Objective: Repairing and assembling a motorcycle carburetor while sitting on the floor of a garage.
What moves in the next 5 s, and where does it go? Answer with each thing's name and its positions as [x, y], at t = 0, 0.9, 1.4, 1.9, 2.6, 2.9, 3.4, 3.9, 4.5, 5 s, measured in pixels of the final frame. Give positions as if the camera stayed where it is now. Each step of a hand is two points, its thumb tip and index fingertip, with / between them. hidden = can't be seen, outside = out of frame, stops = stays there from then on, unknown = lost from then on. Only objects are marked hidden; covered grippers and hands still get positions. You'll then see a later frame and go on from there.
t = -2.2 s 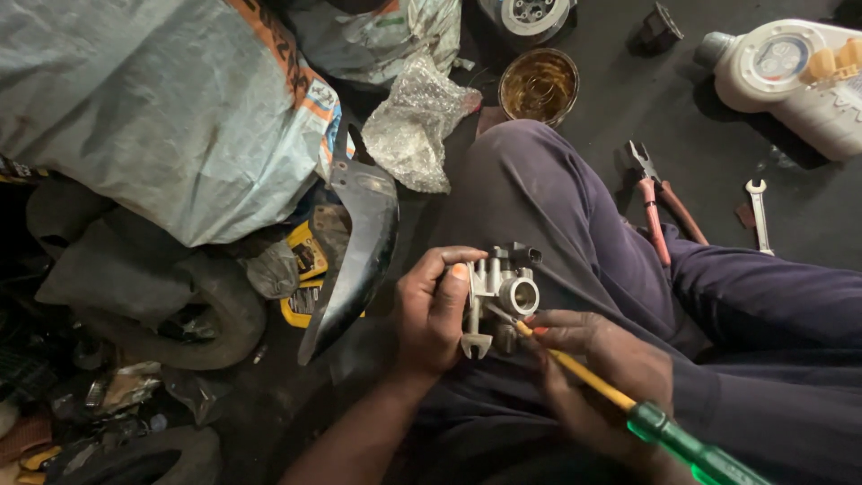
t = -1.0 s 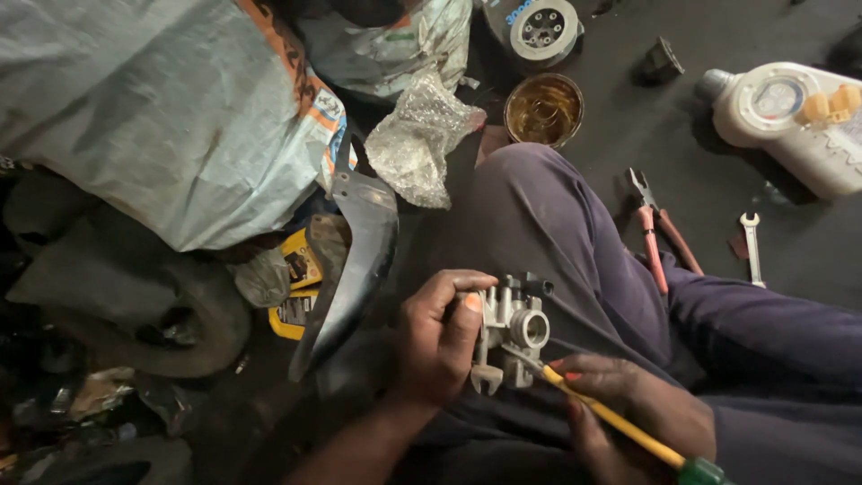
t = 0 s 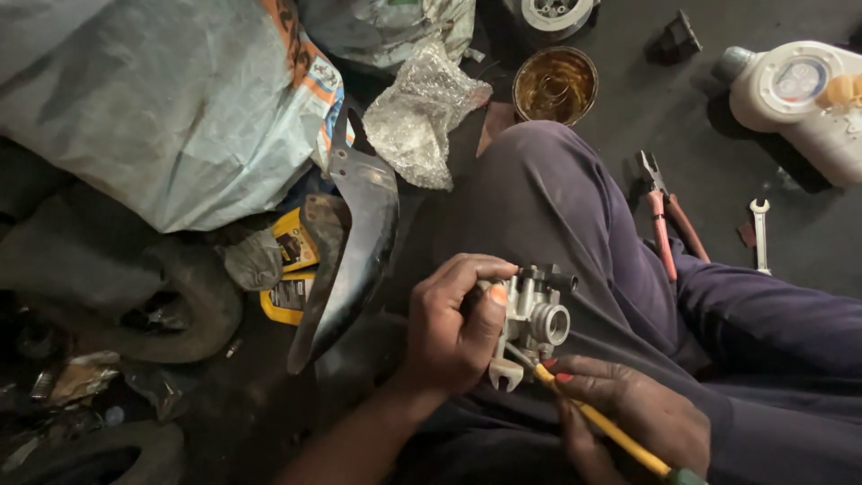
silver metal carburetor: [528, 323] [527, 323] [530, 358] [518, 374] [499, 353] [499, 353] [509, 364] [511, 357] [513, 366] [515, 365]
screwdriver with yellow shaft and green handle: [630, 446] [604, 464] [659, 469] [710, 453] [686, 390] [691, 381] [688, 353] [694, 412] [697, 405] [785, 365]
left hand: [501, 292]/[508, 273] [498, 279]/[503, 272] [498, 305]/[509, 294] [544, 309]/[538, 330] [529, 313]/[533, 311] [536, 299]/[534, 312] [542, 302]/[526, 315] [543, 294]/[534, 304] [547, 303]/[527, 312] [541, 301]/[526, 314]
right hand: [579, 406]/[576, 378] [570, 385]/[580, 372] [615, 462]/[623, 429] [600, 415]/[610, 400] [586, 360]/[584, 351] [591, 359]/[588, 348] [590, 353]/[585, 339] [596, 364]/[597, 354] [597, 368]/[595, 351] [707, 354]/[697, 350]

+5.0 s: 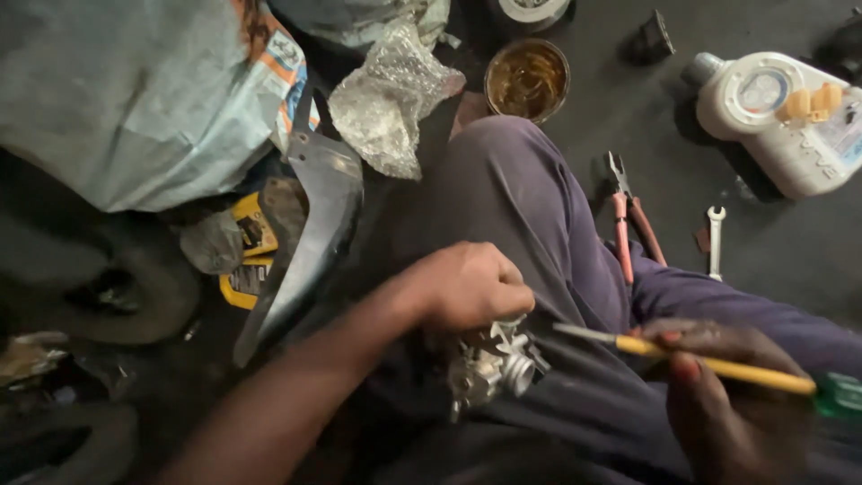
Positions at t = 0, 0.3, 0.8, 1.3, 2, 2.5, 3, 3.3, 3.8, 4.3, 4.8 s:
silver metal carburetor: [493, 364] [487, 364] [493, 358] [491, 366] [488, 370] [482, 359] [479, 356] [482, 362] outside [470, 330] [471, 342]
screwdriver with yellow shaft and green handle: [754, 376] [712, 379] [654, 424] [662, 373] [662, 362] [657, 451] [668, 426] [688, 429] [727, 400] [685, 328] [679, 407]
left hand: [524, 302]/[507, 313] [519, 301]/[510, 309] [523, 295]/[513, 296] [524, 303]/[515, 306] [527, 309]/[515, 311] [519, 298]/[501, 313] [521, 297]/[509, 313] [521, 305]/[509, 313] outside/[606, 484] [486, 271]/[483, 265] [492, 294]/[479, 285]
right hand: [681, 361]/[672, 357] [681, 363]/[675, 346] [592, 417]/[582, 394] [575, 368]/[568, 356] [579, 361]/[572, 350] [573, 385]/[575, 377] [562, 380]/[561, 374] [588, 381]/[587, 372] [725, 400]/[713, 374] [584, 338]/[579, 328] [584, 384]/[578, 365]

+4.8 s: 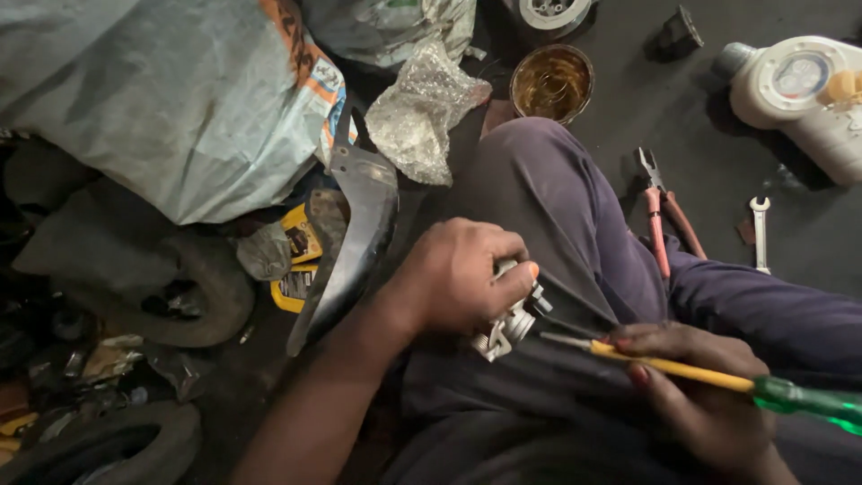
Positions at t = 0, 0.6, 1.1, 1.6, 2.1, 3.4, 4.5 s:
silver metal carburetor: [510, 321] [510, 331] [514, 335] [513, 338] [512, 330] [517, 309] [494, 334]
screwdriver with yellow shaft and green handle: [727, 381] [626, 433] [620, 430] [629, 423] [632, 429] [643, 422] [724, 415]
left hand: [528, 274]/[517, 269] [502, 297]/[534, 294] [508, 305]/[536, 296] [510, 304]/[535, 300] [506, 292]/[536, 296] [503, 244]/[533, 279] [507, 251]/[507, 290]
right hand: [627, 363]/[620, 344] [563, 401]/[553, 379] [557, 410]/[537, 371] [555, 398]/[541, 368] [564, 399]/[553, 369] [557, 380]/[556, 355] [672, 375]/[662, 349]

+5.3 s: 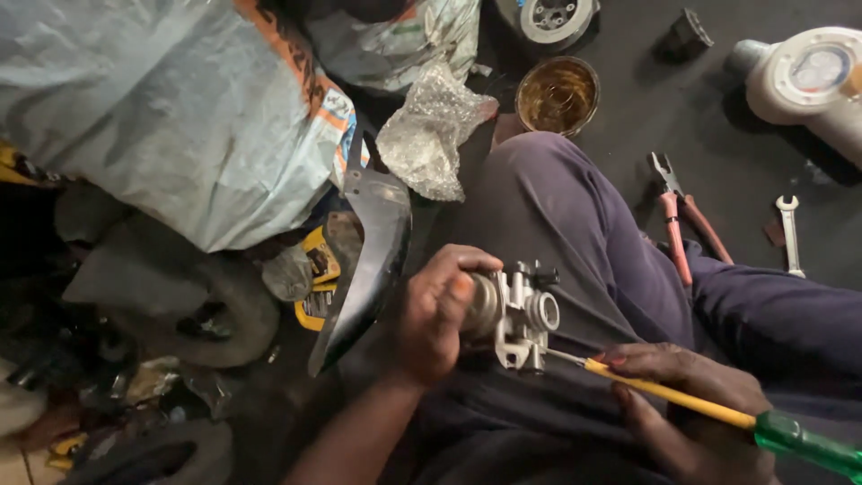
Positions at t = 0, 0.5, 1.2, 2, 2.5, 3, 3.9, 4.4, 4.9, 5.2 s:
silver metal carburetor: [512, 313] [520, 320] [519, 321] [516, 320] [517, 322] [519, 323] [515, 319] [509, 317] [517, 345] [524, 368]
screwdriver with yellow shaft and green handle: [725, 414] [657, 424] [633, 464] [624, 462] [629, 469] [633, 470] [670, 426] [669, 409] [746, 401] [727, 411]
left hand: [438, 263]/[481, 260] [498, 315]/[509, 282] [489, 315]/[505, 288] [492, 312]/[509, 288] [492, 313]/[510, 288] [493, 311]/[510, 286] [487, 302]/[513, 281] [482, 300]/[506, 281] [541, 461]/[606, 437] [501, 360]/[527, 329]
right hand: [624, 388]/[617, 362] [566, 380]/[570, 367] [561, 401]/[561, 397] [555, 389]/[558, 387] [561, 381]/[559, 378] [560, 385]/[559, 379] [573, 380]/[564, 360] [572, 374]/[561, 355] [765, 400]/[746, 393] [697, 421]/[681, 394]

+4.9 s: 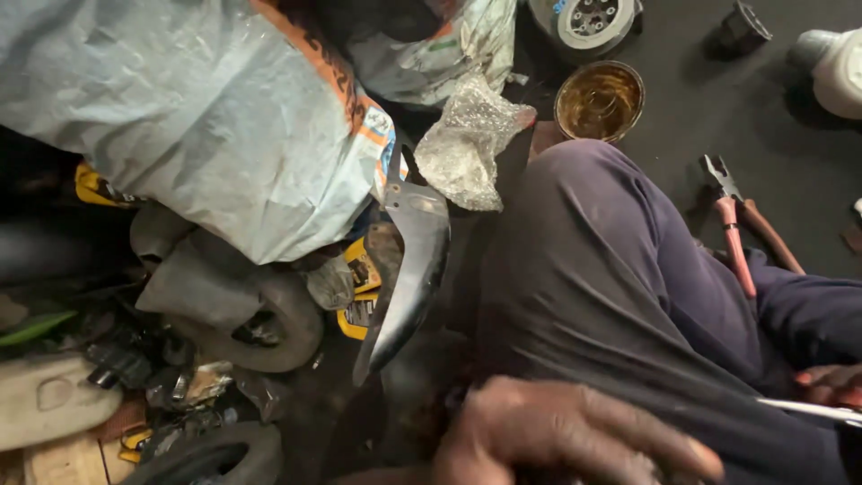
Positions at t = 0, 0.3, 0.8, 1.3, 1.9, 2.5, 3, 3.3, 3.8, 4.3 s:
silver metal carburetor: [533, 356] [537, 380] [548, 345] [557, 335] [560, 342] stops
screwdriver with yellow shaft and green handle: [824, 411] [775, 423] [736, 450] [760, 399] [789, 449] [747, 470] outside [732, 483] outside outside
left hand: [540, 474]/[614, 451] [512, 373]/[541, 340] [529, 333]/[545, 307] [545, 299]/[566, 287] [552, 319]/[565, 299] [544, 327]/[562, 305] [543, 333]/[561, 309] [538, 326]/[560, 304] stops
right hand: [848, 409]/[824, 401] [742, 434]/[721, 404] [604, 392]/[610, 380] [626, 374]/[628, 359] [660, 393]/[659, 376] [626, 417]/[630, 407] [619, 437]/[622, 433] [628, 423]/[631, 421] stops

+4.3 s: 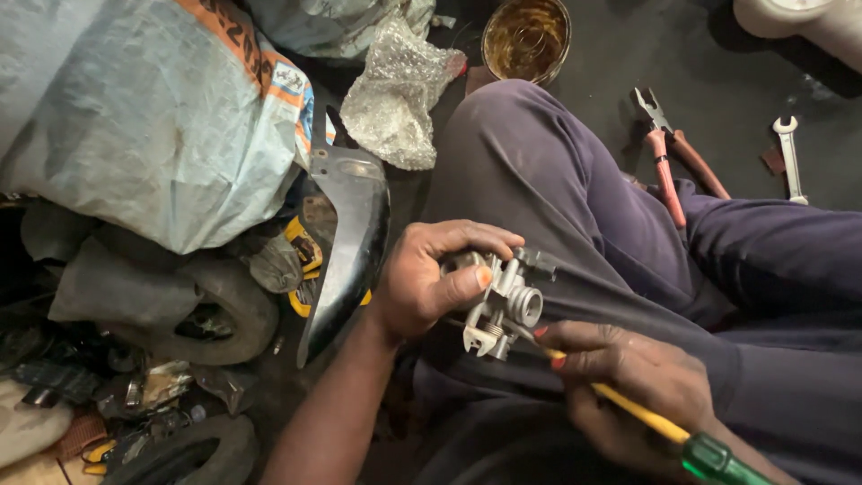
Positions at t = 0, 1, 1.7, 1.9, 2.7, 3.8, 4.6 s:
silver metal carburetor: [501, 299] [464, 329] [487, 327] [493, 328] [499, 328] [499, 322] [504, 436]
screwdriver with yellow shaft and green handle: [663, 426] [696, 394] [673, 424] [679, 420] [593, 448] [577, 456] hidden
left hand: [483, 280]/[504, 258] [421, 324]/[452, 286] [461, 283]/[494, 278] [469, 284]/[500, 277] [478, 289]/[505, 277] [480, 282]/[503, 271] [430, 398]/[483, 361]
right hand: [568, 370]/[571, 369] [623, 388]/[635, 365] [563, 384]/[565, 370] [565, 386]/[571, 373] [552, 416]/[548, 403] [547, 408]/[549, 391] [623, 427]/[618, 409]

